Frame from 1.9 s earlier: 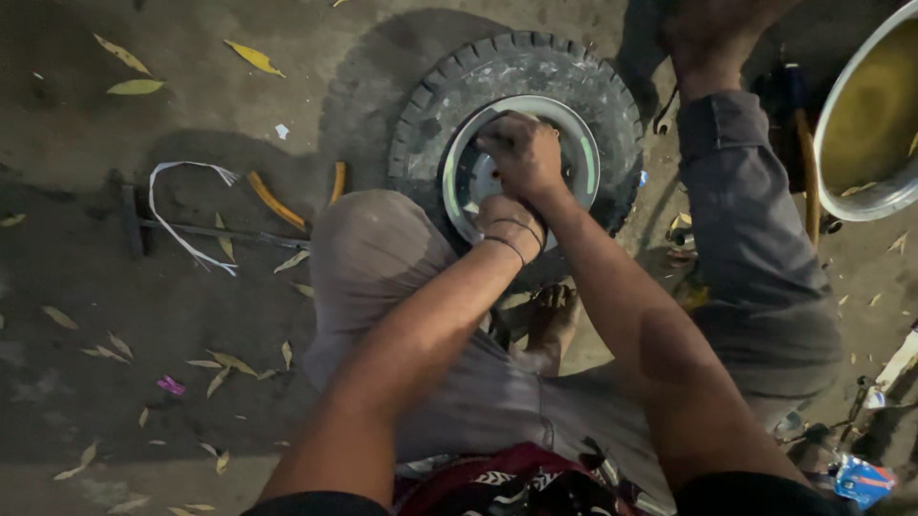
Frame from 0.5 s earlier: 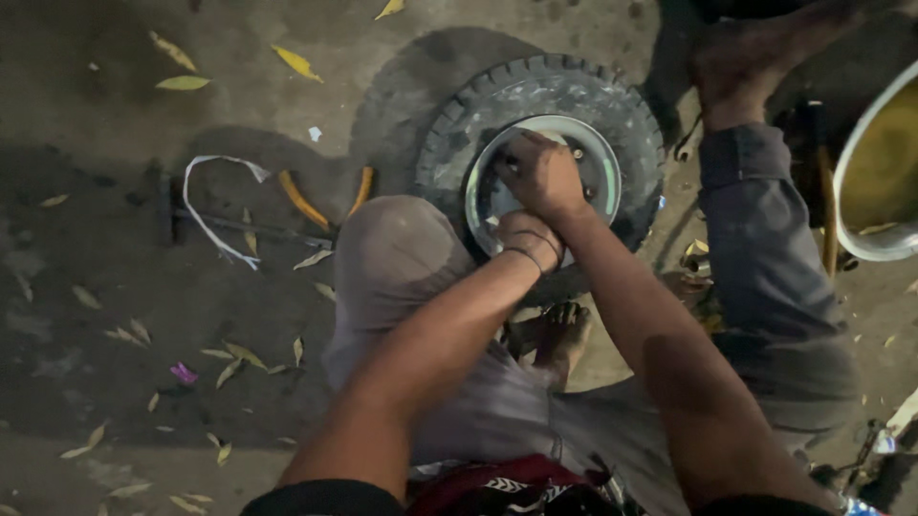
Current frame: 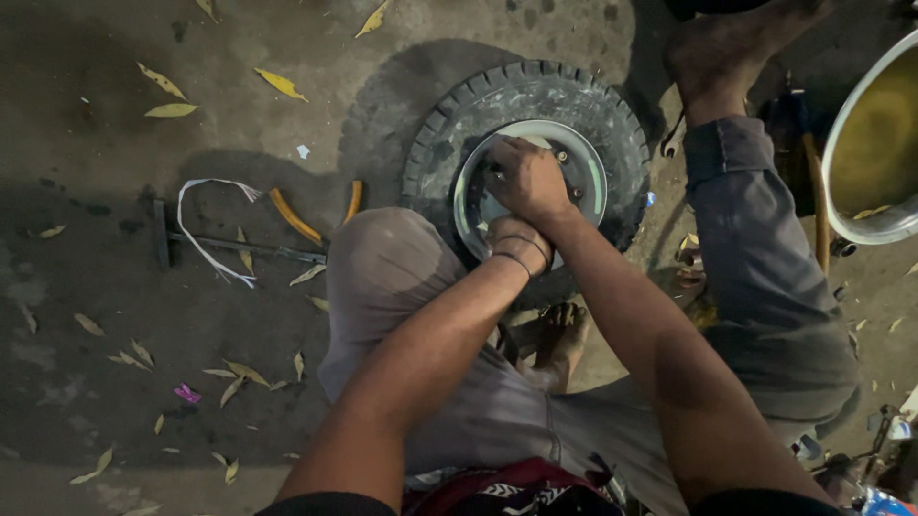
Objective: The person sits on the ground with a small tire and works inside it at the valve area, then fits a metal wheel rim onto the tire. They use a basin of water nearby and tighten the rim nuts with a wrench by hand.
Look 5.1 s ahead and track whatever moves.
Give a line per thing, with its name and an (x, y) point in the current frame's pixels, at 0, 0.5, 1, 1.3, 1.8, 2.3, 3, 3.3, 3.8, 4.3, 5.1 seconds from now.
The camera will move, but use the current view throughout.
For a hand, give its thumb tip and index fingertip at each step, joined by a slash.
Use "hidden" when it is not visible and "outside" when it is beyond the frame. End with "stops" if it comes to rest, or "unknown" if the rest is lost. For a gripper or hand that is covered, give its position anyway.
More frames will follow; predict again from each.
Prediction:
yellow bucket with blue handle: hidden hidden hidden hidden hidden (815, 403) (815, 403) (815, 403) (747, 371) (765, 361) (765, 361)
orange air hose: (822, 222) (822, 222) (822, 222) (822, 222) (822, 222) (822, 222) (822, 222) (782, 432) (720, 417) (637, 344) (637, 344)
bent metal crank wrench: hidden hidden hidden hidden hidden hidden (754, 292) (754, 292) (754, 292) (754, 292) (696, 268)
left hand: (541, 239)/(535, 235) (542, 241)/(534, 236) (546, 238)/(538, 233) (545, 236)/(537, 231) (523, 245)/(516, 238) (505, 234)/(489, 203) (456, 228)/(455, 193) (460, 231)/(460, 197) (458, 235)/(458, 205) (457, 239)/(457, 211) (452, 249)/(453, 227)
right hand: (484, 174)/(485, 154) (480, 176)/(489, 156) (482, 174)/(491, 154) (483, 176)/(492, 159) (473, 173)/(483, 154) (782, 304)/(789, 315) (745, 371)/(783, 378) (707, 358)/(725, 361) (731, 380)/(703, 358) (693, 336)/(674, 343) (616, 261)/(606, 271)

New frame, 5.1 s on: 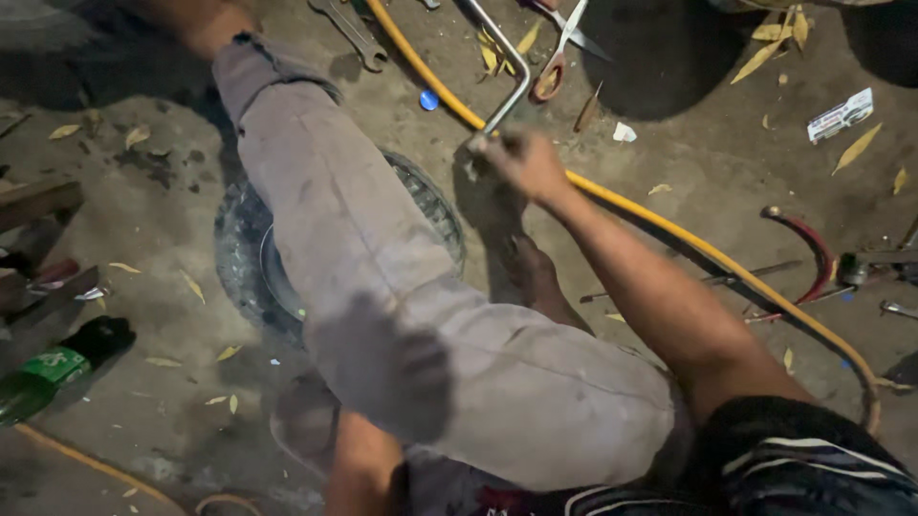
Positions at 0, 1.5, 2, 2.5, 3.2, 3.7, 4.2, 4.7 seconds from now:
orange air hose: (653, 218) (653, 218) (653, 218) (653, 218) (474, 108) (716, 96) stops
bent metal crank wrench: (516, 75) (542, 142) (542, 142) (542, 142) (515, 133) outside outside hidden
left hand: (392, 285)/(382, 267) (380, 270)/(375, 256) (387, 265)/(377, 268) (385, 271)/(376, 271) (391, 274)/(384, 273) (398, 276)/(390, 275) (392, 278)/(384, 277) (401, 326)/(391, 324)

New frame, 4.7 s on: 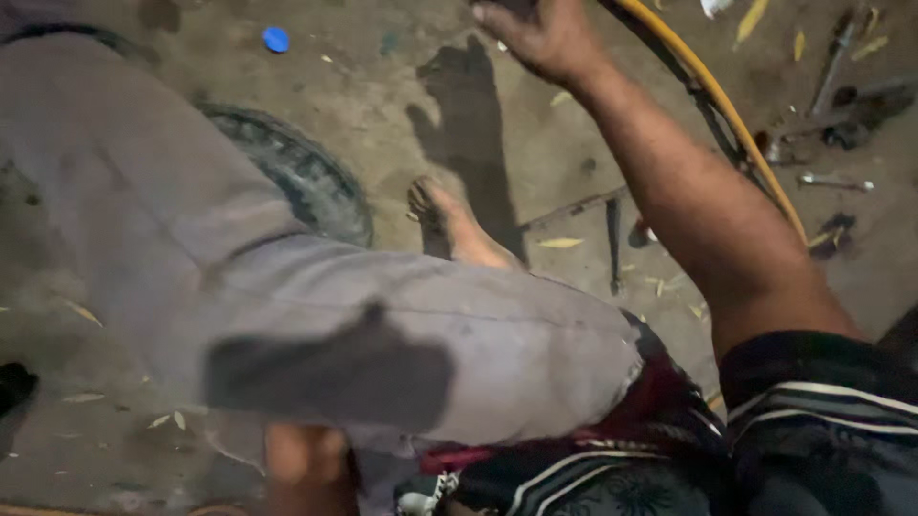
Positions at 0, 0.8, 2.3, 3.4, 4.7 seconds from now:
long T-handle socket wrench: (612, 198) (610, 187) (549, 47) (270, 318) (297, 319)
left hand: (321, 297)/(312, 297) (284, 279)/(273, 278) (233, 280)/(228, 279) (202, 324)/(205, 315) (252, 308)/(140, 309)
right hand: (495, 27)/(509, 17) (594, 195)/(605, 191) (757, 60)/outside (238, 321)/(239, 292) (394, 321)/(387, 294)

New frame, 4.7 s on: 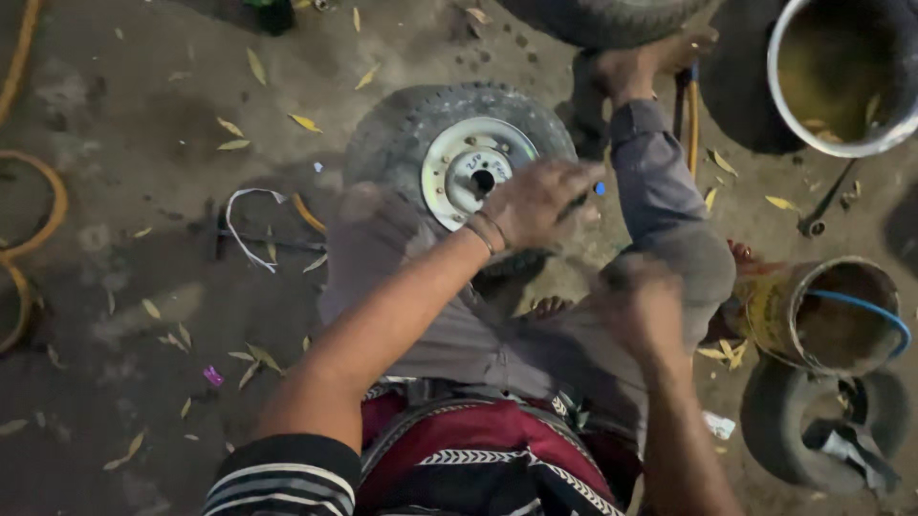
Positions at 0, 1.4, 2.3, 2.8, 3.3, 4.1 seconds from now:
long T-handle socket wrench: (577, 236) (551, 191) (472, 212) stops
left hand: (587, 213)/(597, 168) (560, 197)/(567, 158) (354, 403)/(355, 390) (372, 421)/(352, 391) (346, 397)/(343, 366) (366, 457)/(345, 410)
right hand: (581, 289)/(596, 280) (484, 318)/(489, 295) (395, 372)/(342, 328) (389, 368)/(351, 339) (373, 340)/(340, 284) (384, 313)/(361, 281)

